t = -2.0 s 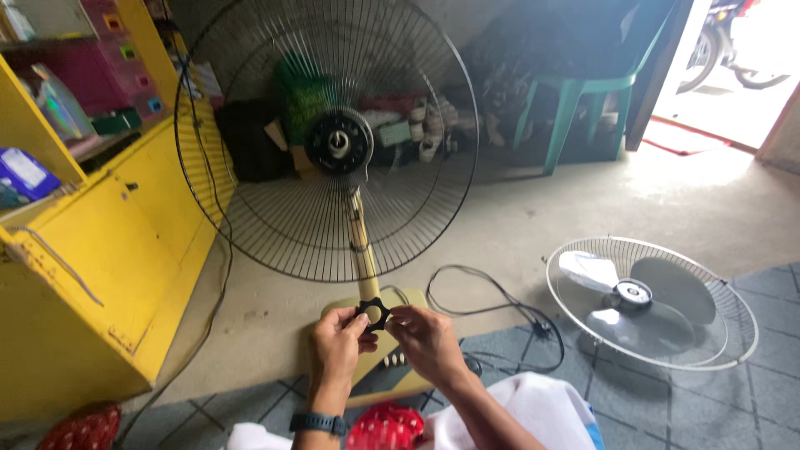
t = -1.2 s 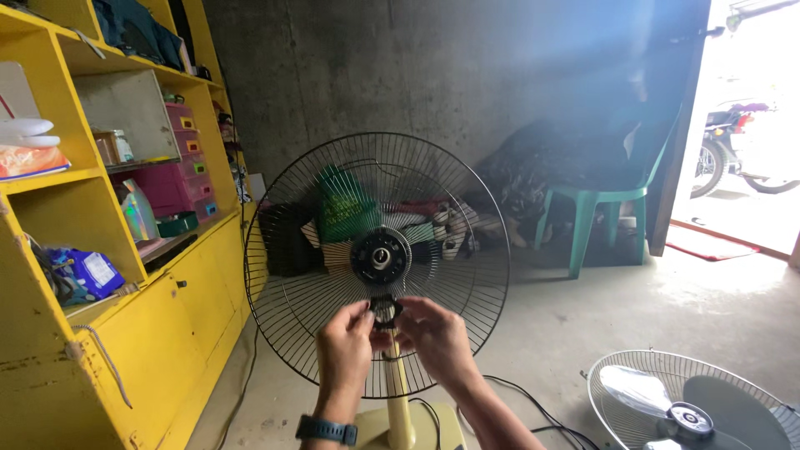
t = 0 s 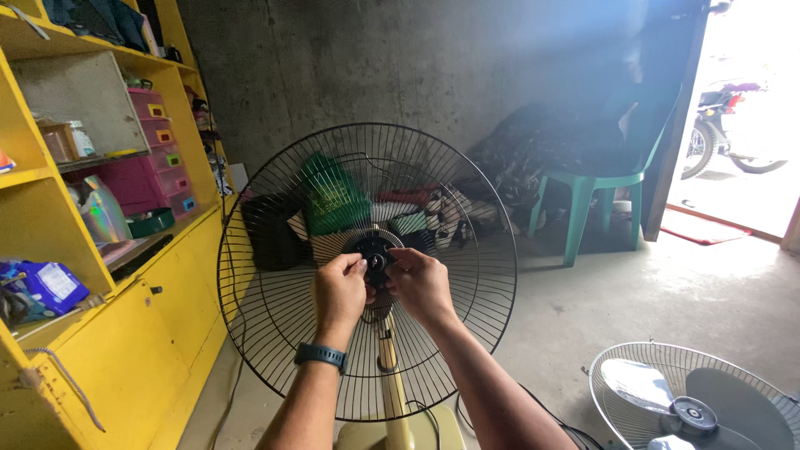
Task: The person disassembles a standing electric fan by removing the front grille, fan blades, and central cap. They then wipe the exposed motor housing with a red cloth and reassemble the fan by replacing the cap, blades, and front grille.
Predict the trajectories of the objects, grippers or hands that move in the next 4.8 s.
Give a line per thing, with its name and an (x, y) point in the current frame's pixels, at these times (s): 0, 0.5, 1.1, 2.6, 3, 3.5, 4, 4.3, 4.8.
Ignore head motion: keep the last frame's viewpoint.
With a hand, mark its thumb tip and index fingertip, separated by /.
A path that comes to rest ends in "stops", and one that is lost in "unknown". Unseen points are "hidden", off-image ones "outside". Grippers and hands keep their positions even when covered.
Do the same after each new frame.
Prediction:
left hand: (363, 262)/(365, 258) (363, 263)/(365, 259) (362, 252)/(361, 246) (353, 278)/(353, 259) (351, 276)/(350, 259) (345, 281)/(343, 259) (353, 282)/(350, 260) stops
right hand: (389, 268)/(388, 252) (390, 269)/(389, 255) (387, 270)/(388, 255) (390, 292)/(387, 283) (389, 270)/(387, 267) (384, 293)/(392, 274) (384, 296)/(390, 287) (383, 283)/(395, 254) (385, 292)/(395, 270)

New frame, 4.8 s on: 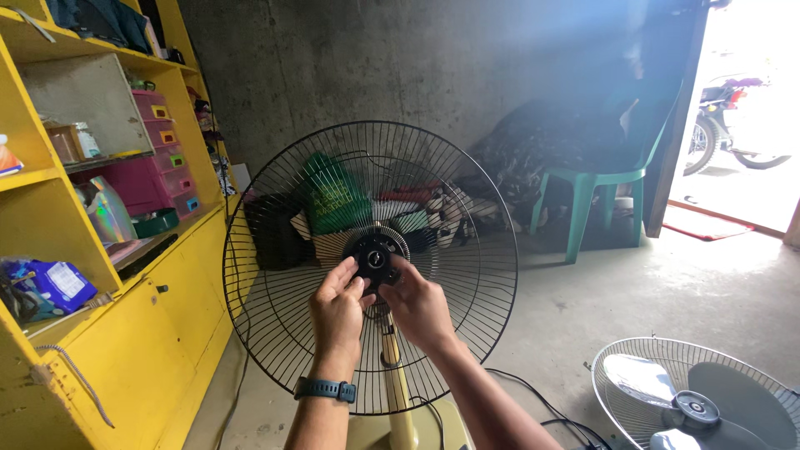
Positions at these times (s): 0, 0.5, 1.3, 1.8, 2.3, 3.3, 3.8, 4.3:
left hand: (357, 279)/(353, 258) (360, 280)/(356, 258) (372, 286)/(364, 263) (370, 286)/(361, 261) (372, 291)/(362, 265) (370, 293)/(361, 265) stops
right hand: (384, 290)/(394, 268) (389, 289)/(399, 279) (390, 277)/(395, 250) (392, 281)/(402, 251) (392, 288)/(402, 250) (373, 270)/(394, 245) (386, 277)/(377, 237) (374, 281)/(394, 239)

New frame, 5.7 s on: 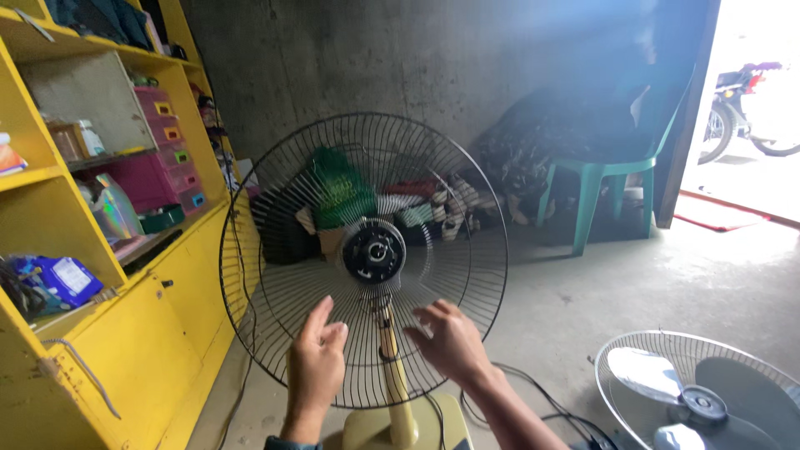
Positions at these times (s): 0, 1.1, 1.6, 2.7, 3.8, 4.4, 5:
left hand: (339, 326)/(325, 301) (336, 337)/(325, 308) (312, 346)/(284, 307) (272, 344)/(267, 329) (285, 348)/(284, 335) (283, 349)/(283, 340) (276, 345)/(279, 337)
right hand: (405, 332)/(411, 312) (402, 398)/(386, 381) (396, 399)/(381, 384) (485, 280)/(479, 270) (486, 272)/(481, 263) (483, 268)/(477, 262) (385, 281)/(409, 244)

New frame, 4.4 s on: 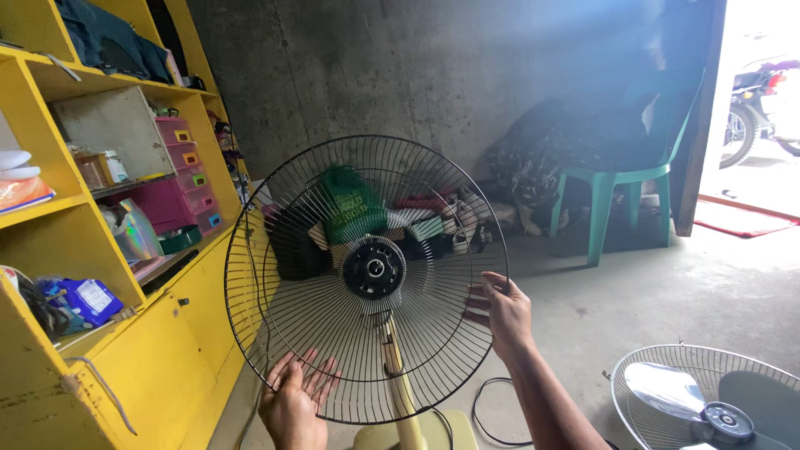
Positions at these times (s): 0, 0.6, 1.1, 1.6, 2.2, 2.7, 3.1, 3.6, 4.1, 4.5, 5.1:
right hand: (488, 280)/(482, 274) (389, 296)/(412, 259) (374, 288)/(392, 254) (364, 288)/(399, 256) (369, 285)/(392, 254) (374, 287)/(373, 250) (385, 286)/(373, 243) (375, 289)/(380, 251) (361, 285)/(378, 251) (371, 288)/(370, 243) (375, 290)/(386, 242)

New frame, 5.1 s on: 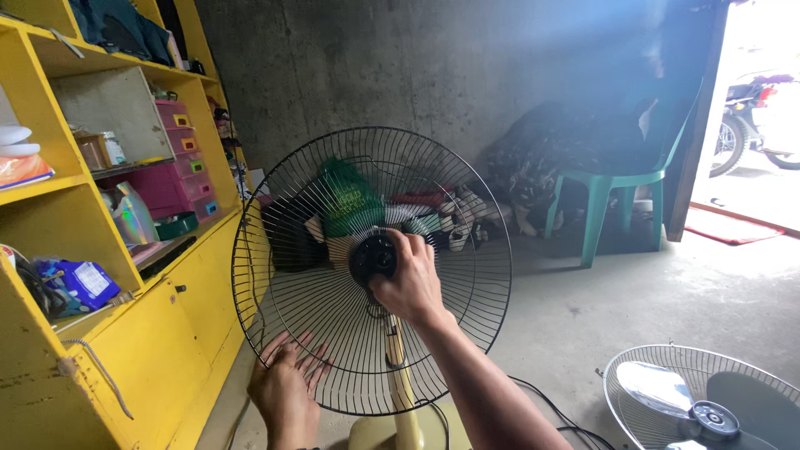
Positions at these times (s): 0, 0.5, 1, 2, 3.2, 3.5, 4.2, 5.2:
black star-shaped plastic locking nut: (380, 257) (381, 262) (383, 263) (390, 263) (382, 285) (383, 299) (394, 324) (406, 303)
right hand: (378, 280)/(390, 233) (381, 282)/(385, 231) (379, 280)/(389, 234) (406, 260)/(402, 240) (393, 294)/(386, 282) (395, 301)/(390, 286) (398, 317)/(397, 304) (414, 306)/(412, 290)

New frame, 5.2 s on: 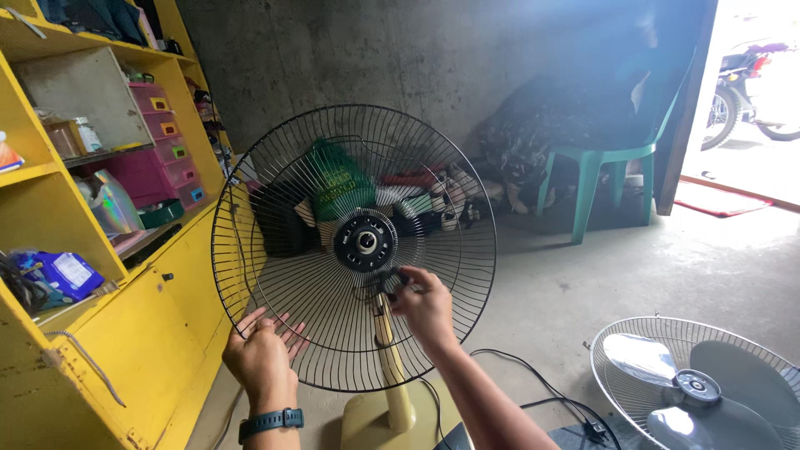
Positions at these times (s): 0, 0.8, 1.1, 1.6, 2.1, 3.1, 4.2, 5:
black star-shaped plastic locking nut: (392, 283) (383, 296) (383, 297) (382, 299) (390, 247) (365, 242) stops
right hand: (401, 286)/(398, 270) (369, 310)/(390, 279) (368, 310)/(389, 279) (380, 315)/(389, 279) (380, 262)/(397, 227) (361, 258)/(369, 221) (352, 263)/(376, 225) (371, 269)/(383, 230)

